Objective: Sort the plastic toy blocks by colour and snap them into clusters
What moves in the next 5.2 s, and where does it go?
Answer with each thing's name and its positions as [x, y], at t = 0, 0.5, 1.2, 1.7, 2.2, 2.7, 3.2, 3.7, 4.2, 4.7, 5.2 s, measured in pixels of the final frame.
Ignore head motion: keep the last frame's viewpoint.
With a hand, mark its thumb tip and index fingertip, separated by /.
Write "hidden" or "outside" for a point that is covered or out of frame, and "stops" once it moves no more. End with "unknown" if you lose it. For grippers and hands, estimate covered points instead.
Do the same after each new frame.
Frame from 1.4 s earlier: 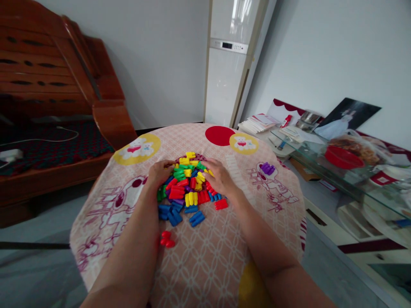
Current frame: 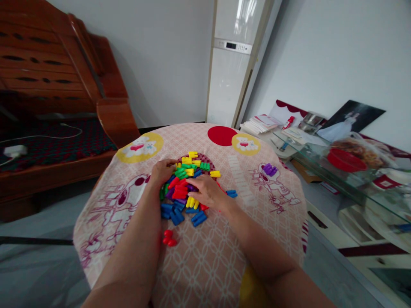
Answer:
purple toy block: [207, 175] [214, 169] [266, 168] [268, 168] [268, 168] [268, 168] [268, 168] hidden hidden hidden hidden
purple toy block: hidden hidden hidden hidden hidden [200, 183] [203, 177] [270, 165] [268, 169] stops
right hand: [191, 192]/[185, 185] [218, 168]/[214, 164] [268, 168]/[265, 167] [237, 162]/[232, 161] [183, 199]/[177, 193] [200, 180]/[197, 180] [206, 178]/[199, 171] [274, 165]/[273, 162] [276, 173]/[271, 170] [215, 181]/[211, 180] [218, 178]/[219, 183]

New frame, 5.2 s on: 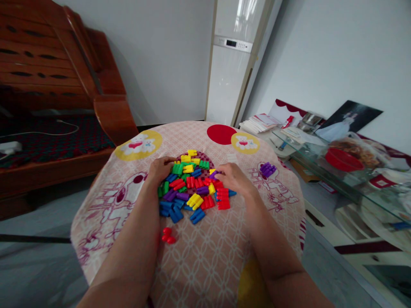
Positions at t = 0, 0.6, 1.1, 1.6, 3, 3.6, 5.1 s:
purple toy block: [214, 175] [249, 173] [273, 172] [272, 172] hidden hidden hidden
purple toy block: [182, 196] [182, 196] [182, 196] [182, 196] [253, 166] [265, 166] hidden
purple toy block: [170, 196] [170, 196] [170, 196] [170, 196] [170, 196] [170, 196] [186, 180]

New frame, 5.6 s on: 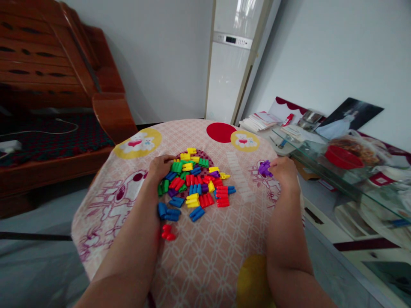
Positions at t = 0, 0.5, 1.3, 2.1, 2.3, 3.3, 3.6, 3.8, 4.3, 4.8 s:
purple toy block: [215, 175] [215, 175] [214, 175] [283, 168] [284, 170] hidden hidden hidden hidden hidden
purple toy block: hidden hidden hidden hidden hidden hidden hidden hidden [210, 166] [274, 165]
left hand: [172, 161]/[176, 158] [171, 162]/[175, 158] [173, 159]/[176, 156] [180, 161]/[181, 158] [180, 161]/[181, 158] [171, 157]/[176, 155] [185, 160]/[190, 159] [194, 168]/[195, 166] [207, 168]/[209, 167] [190, 156]/[192, 154]

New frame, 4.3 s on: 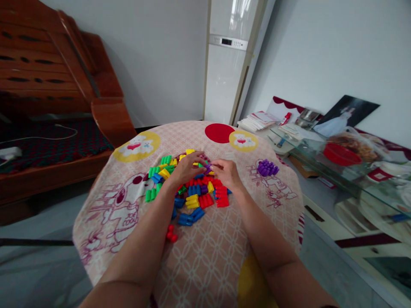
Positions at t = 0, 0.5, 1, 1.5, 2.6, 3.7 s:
purple toy block: [209, 167] [272, 164] [273, 169] hidden hidden hidden
purple toy block: [204, 189] [204, 189] [204, 189] [204, 189] [275, 155] [275, 165]
left hand: [206, 169]/[207, 168] [188, 158]/[191, 155] [176, 157]/[178, 153] [165, 158]/[166, 155] [167, 161]/[169, 159] [167, 161]/[168, 159]
right hand: [210, 168]/[207, 167] [276, 163]/[270, 162] [279, 172]/[274, 171] [222, 171]/[219, 173] [273, 158]/[273, 155] [278, 161]/[276, 160]

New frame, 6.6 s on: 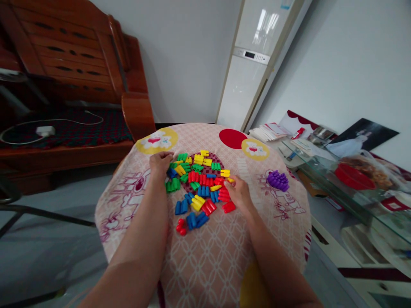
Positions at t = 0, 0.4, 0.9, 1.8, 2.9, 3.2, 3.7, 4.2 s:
yellow toy block: hidden [217, 171] [217, 171] [241, 167] [249, 167] stops
yellow toy block: hidden hidden hidden [208, 162] [208, 162] [206, 162] [216, 171] [244, 167]
left hand: [171, 157]/[172, 154] [173, 156]/[175, 154] [175, 155]/[177, 154] [198, 163]/[200, 163] [202, 163]/[206, 158] [201, 161]/[205, 158] [216, 164]/[218, 166] [217, 163]/[219, 163]
right hand: [225, 181]/[225, 178] [227, 165]/[225, 161] [221, 172]/[218, 170] [239, 170]/[239, 170] [251, 167]/[249, 165] [239, 168]/[236, 168] [216, 175]/[214, 167] [245, 169]/[244, 167]

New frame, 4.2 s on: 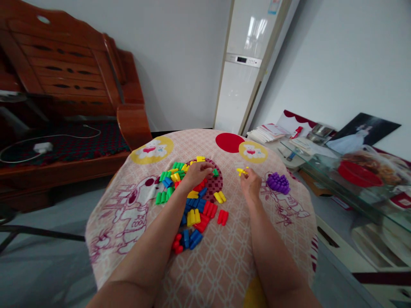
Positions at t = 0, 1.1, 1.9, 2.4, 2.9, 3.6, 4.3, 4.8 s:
yellow toy block: hidden [198, 165] [208, 168] [221, 176] [227, 172] [242, 170] stops
left hand: [213, 169]/[215, 169] [192, 157]/[194, 155] [207, 170]/[210, 164] [220, 172]/[220, 172] [223, 176]/[228, 177] [186, 158]/[190, 155] [195, 162]/[198, 154] [205, 161]/[204, 159]
right hand: [243, 174]/[242, 171] [252, 174]/[251, 169] [239, 173]/[237, 168] [218, 178]/[220, 173] [229, 175]/[228, 178] [243, 171]/[243, 175] [251, 171]/[248, 171] [252, 170]/[249, 170]

